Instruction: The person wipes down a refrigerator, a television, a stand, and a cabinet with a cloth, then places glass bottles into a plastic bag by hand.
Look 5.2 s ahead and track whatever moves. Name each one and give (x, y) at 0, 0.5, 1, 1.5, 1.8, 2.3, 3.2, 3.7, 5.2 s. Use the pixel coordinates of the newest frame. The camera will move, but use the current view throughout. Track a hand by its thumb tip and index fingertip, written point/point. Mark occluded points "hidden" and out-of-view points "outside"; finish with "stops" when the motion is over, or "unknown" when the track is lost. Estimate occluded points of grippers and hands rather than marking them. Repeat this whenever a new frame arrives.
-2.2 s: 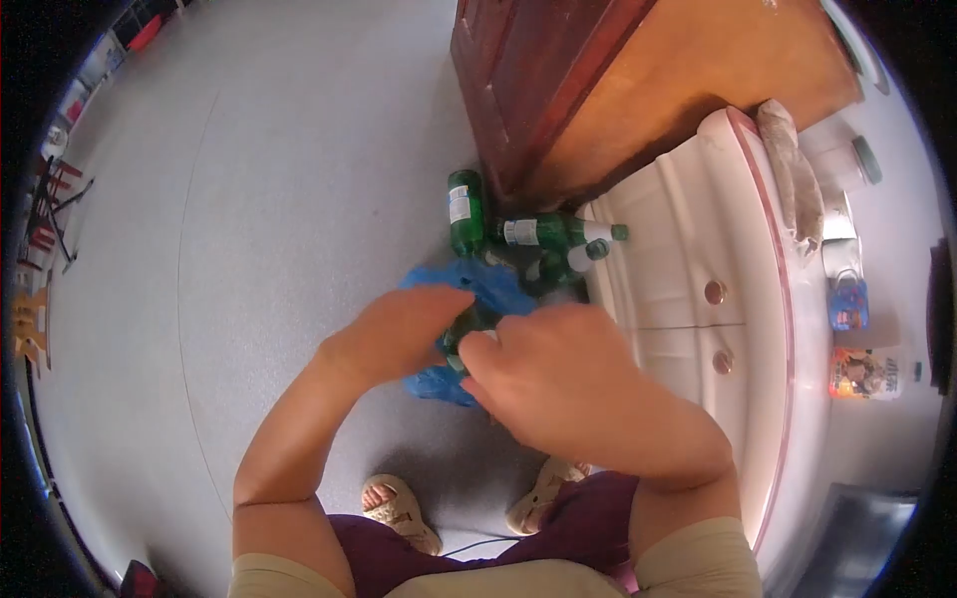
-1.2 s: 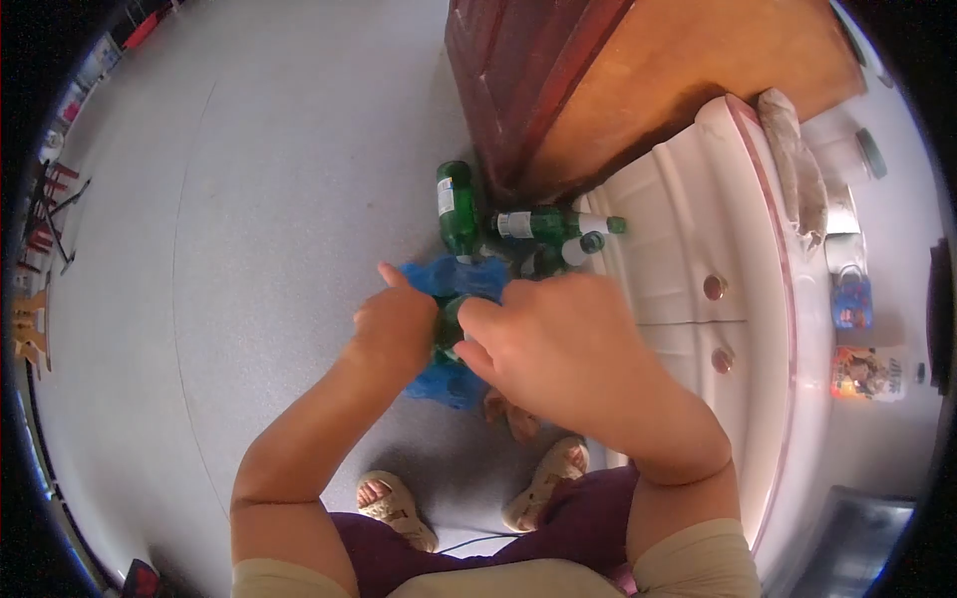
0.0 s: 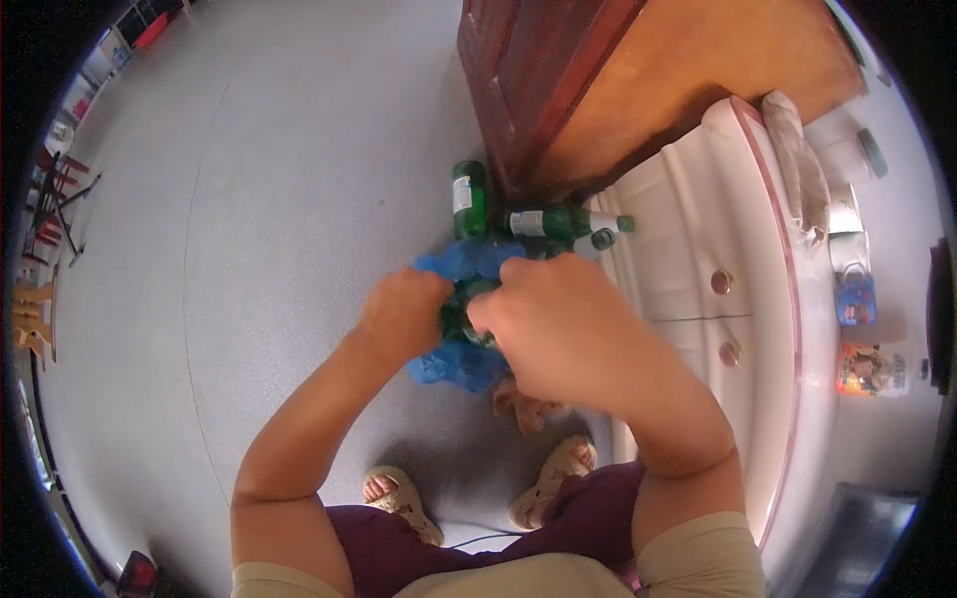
blue plastic bag: (461, 321) (458, 310) (450, 313) (456, 300) (468, 293) (485, 308) (485, 324) (479, 333) (468, 333)
green glass beer bottle: (467, 312) (464, 304) (452, 297) hidden hidden hidden hidden hidden hidden
green glass beer bottle: (576, 248) (576, 248) (576, 248) (576, 248) (576, 248) (569, 266) (610, 245) (634, 288) (604, 271)
left hand: (429, 311)/(437, 306) (446, 298)/(456, 280) (427, 251)/(429, 224) (441, 263)/(459, 249) (442, 260)/(457, 246) (448, 292)/(474, 241) (463, 262)/(488, 217) (441, 278)/(472, 260) (460, 282)/(473, 260)
right hand: (505, 340)/(511, 331) (500, 340)/(502, 319) (497, 299)/(505, 293) (480, 332)/(485, 322) (469, 326)/(471, 323) (585, 269)/(592, 250) (680, 259)/(679, 252) (705, 290)/(703, 282) (700, 266)/(702, 258)

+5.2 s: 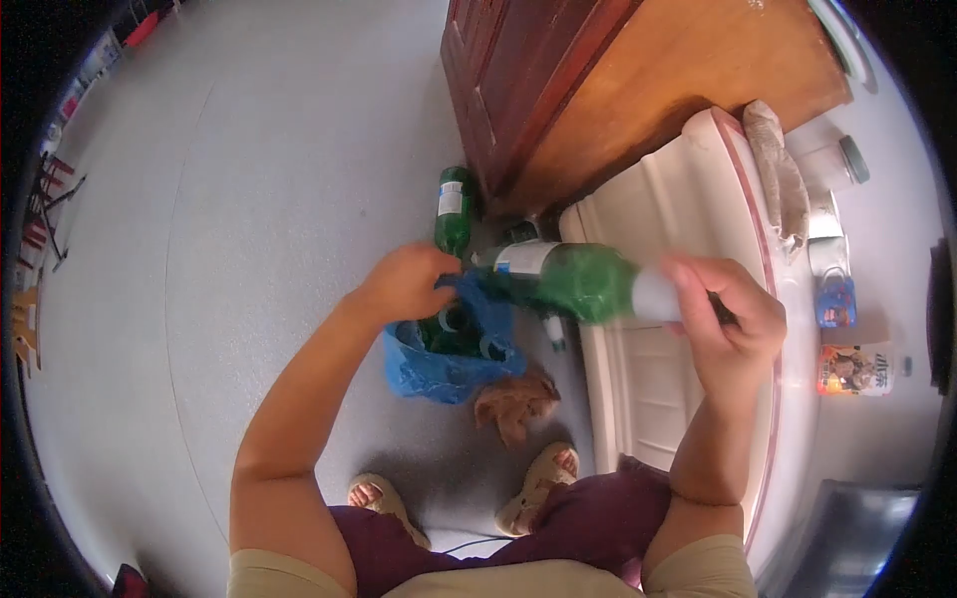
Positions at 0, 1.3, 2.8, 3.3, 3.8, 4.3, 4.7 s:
blue plastic bag: (449, 341) (443, 334) (448, 362) (445, 358) (433, 380) (447, 353) (450, 355)
green glass beer bottle: (580, 281) (542, 314) (535, 332) (556, 322) (473, 346) (529, 271) (507, 282)
left hand: (441, 291)/(454, 269) (448, 253)/(447, 241) (421, 299)/(440, 278) (410, 297)/(413, 289) (405, 332)/(405, 307) (417, 289)/(413, 296) (423, 303)/(423, 316)
right hand: (675, 276)/(676, 268) (630, 393)/(645, 369) (642, 352)/(684, 304) (650, 370)/(711, 323) (546, 458)/(586, 409) (558, 260)/(584, 235) (515, 276)/(529, 255)

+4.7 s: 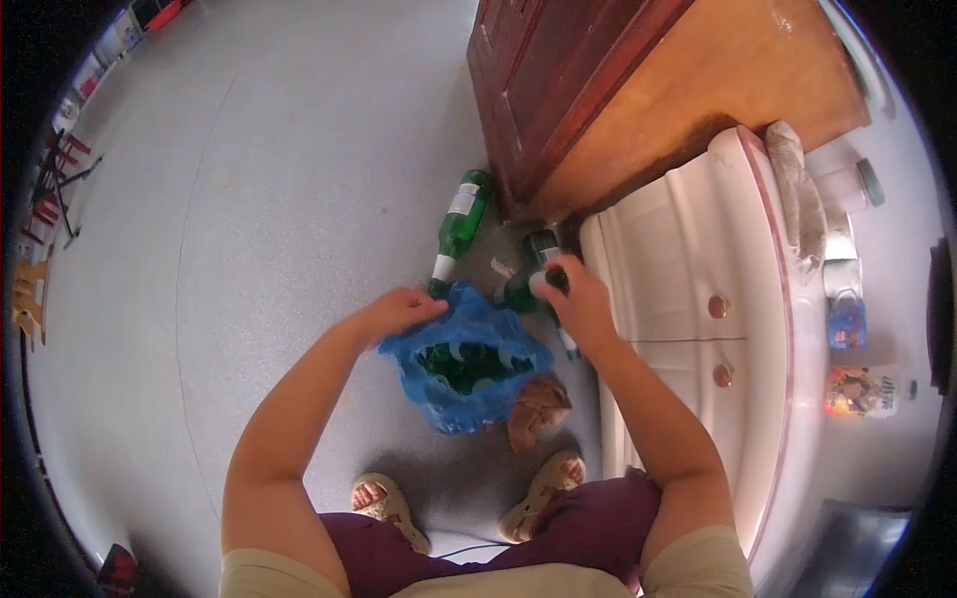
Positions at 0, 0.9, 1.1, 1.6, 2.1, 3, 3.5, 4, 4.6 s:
blue plastic bag: (467, 360) (445, 342) (449, 343) (447, 349) (448, 363) (464, 372) (442, 387) (447, 385) (456, 365)
green glass beer bottle: (462, 223) (462, 223) (460, 211) (433, 201) (387, 275) (588, 298) (491, 393) (503, 378) (425, 305)
left hand: (443, 306)/(441, 319) (433, 262)/(437, 270) (454, 271)/(458, 278) (407, 232)/(410, 232) (383, 235)/(371, 236) (435, 355)/(432, 311) (420, 320)/(438, 292) (419, 330)/(420, 302) (387, 317)/(383, 309)
right hand: (537, 284)/(551, 264) (477, 352)/(473, 305) (475, 352)/(474, 315) (475, 343)/(476, 309) (474, 333)/(473, 288) (665, 326)/(693, 256) (560, 426)/(568, 370) (580, 422)/(610, 397) (489, 333)/(495, 280)

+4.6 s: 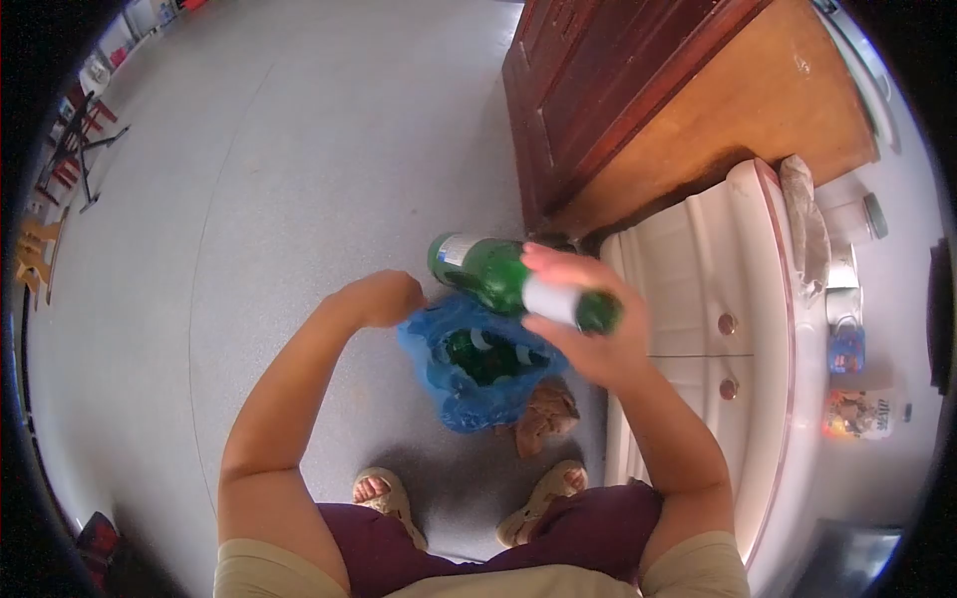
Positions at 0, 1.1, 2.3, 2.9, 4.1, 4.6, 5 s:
blue plastic bag: (481, 360) (478, 357) (478, 357) (464, 355) (468, 360) (451, 381) (451, 382)
green glass beer bottle: (504, 275) (373, 272) (445, 292) (438, 289) (432, 354) (431, 378) (427, 379)
left hand: (417, 309)/(413, 302) (379, 288)/(398, 259) (424, 318)/(472, 281) (431, 303)/(458, 258) (407, 343)/(413, 345) (416, 355)/(411, 372) (433, 351)/(411, 369)
right hand: (531, 321)/(544, 272) (532, 300)/(543, 268) (506, 342)/(496, 297) (490, 344)/(483, 303) (482, 375)/(472, 338) (460, 437)/(448, 368) (475, 430)/(444, 369)

